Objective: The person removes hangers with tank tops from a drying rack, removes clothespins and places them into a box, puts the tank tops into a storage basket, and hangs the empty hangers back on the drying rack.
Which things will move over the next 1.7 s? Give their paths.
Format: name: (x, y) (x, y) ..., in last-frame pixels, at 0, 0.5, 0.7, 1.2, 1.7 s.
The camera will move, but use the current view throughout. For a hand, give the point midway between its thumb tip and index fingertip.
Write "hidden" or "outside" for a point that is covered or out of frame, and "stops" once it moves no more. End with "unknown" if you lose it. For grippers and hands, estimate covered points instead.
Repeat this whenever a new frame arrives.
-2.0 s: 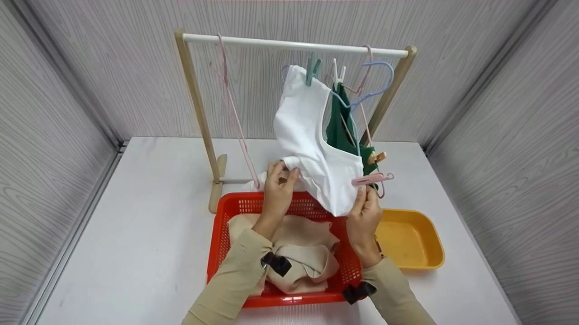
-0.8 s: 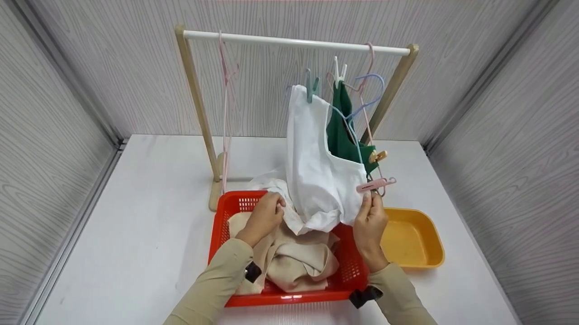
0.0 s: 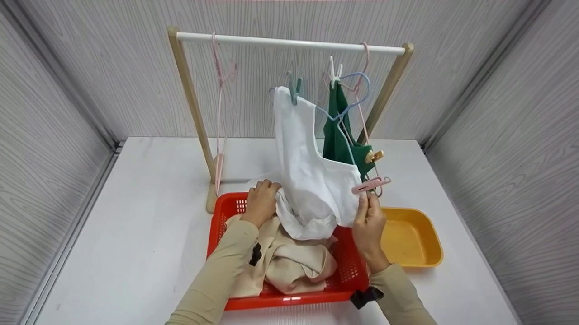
left hand: (273, 188) (269, 188) (268, 183) (269, 164) (266, 158)

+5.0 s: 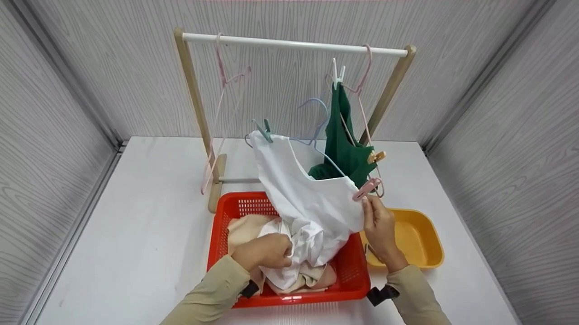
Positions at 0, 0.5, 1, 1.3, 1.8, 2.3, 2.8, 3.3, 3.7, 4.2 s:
white tank top: (310, 212) (308, 215) (313, 210) (310, 215) (308, 219) (305, 225) (306, 227) (304, 230) stops
blue hanger: (312, 142) (309, 148) (308, 149) (307, 151) (306, 155) (303, 169) (304, 176) (301, 184) stops
pink clothespin: (366, 189) (364, 191) (364, 192) (364, 193) (365, 194) (371, 195) stops
teal clothespin: (264, 131) (258, 139) (257, 140) (257, 142) (255, 148) (247, 164) (244, 172) (239, 186) (234, 196) (236, 197)
left hand: (281, 255) (290, 258) (309, 230) (311, 251) (303, 252) (276, 216) (237, 189) (232, 183) (237, 195) (238, 199)
right hand: (357, 196) (355, 199) (356, 199) (356, 200) (357, 202) (362, 202) stops

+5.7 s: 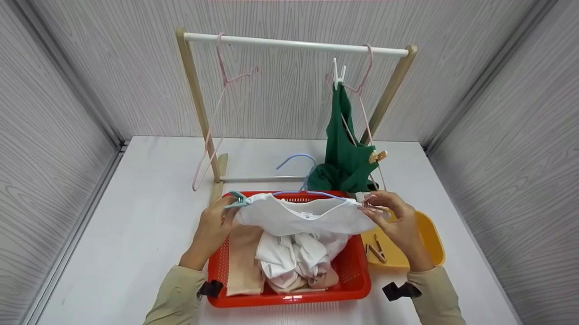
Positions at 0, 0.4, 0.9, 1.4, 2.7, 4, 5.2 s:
pink clothespin: (369, 205) (370, 205) (370, 205) (373, 208) (389, 222) (390, 247) (392, 253)
right hand: (364, 200) (363, 203) (367, 204) (373, 206) (381, 217) (390, 242) (385, 231)

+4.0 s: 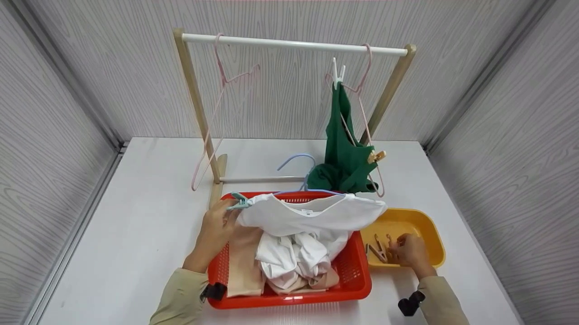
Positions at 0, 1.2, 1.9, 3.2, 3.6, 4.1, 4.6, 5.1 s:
white tank top: (302, 232) (301, 233) (301, 232) (299, 233) (290, 236) (288, 247) (287, 255) (284, 257)
right hand: (390, 242) (385, 231) (368, 231) (310, 225) (288, 219) (264, 212) (245, 203) (241, 201)

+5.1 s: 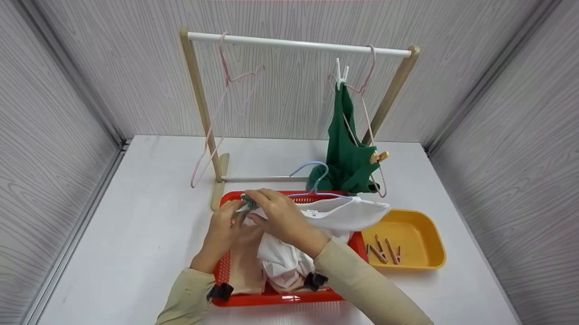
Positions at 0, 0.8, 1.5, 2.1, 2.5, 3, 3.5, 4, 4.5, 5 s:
white tank top: (285, 255) (285, 255) (286, 257) (287, 254) (288, 250) (289, 234) (298, 230) (301, 230) stops
teal clothespin: (247, 204) (248, 206) (250, 209) (257, 213) (273, 215) (295, 216) (317, 217) (338, 217) (356, 216) (374, 220)
right hand: (244, 199) (243, 200) (245, 204) (252, 208) (266, 211) (287, 213) (311, 214) (331, 214) (349, 213) (367, 217)

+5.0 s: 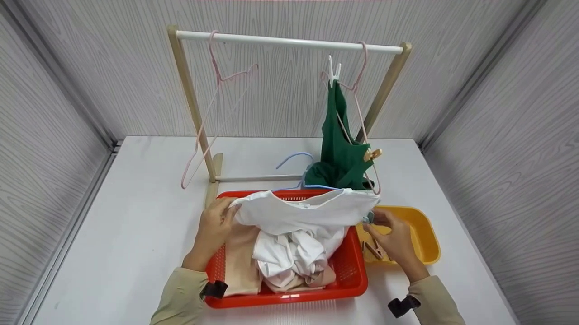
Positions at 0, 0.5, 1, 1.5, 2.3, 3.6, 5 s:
blue hanger: (301, 185) (302, 185) (302, 186) (304, 187) (303, 187) (302, 188) (291, 191)
teal clothespin: (369, 218) (371, 225) (365, 228) (363, 231) (362, 239) stops
right hand: (362, 215) (364, 222) (359, 221) (357, 224) (361, 223) (375, 201) (350, 202)

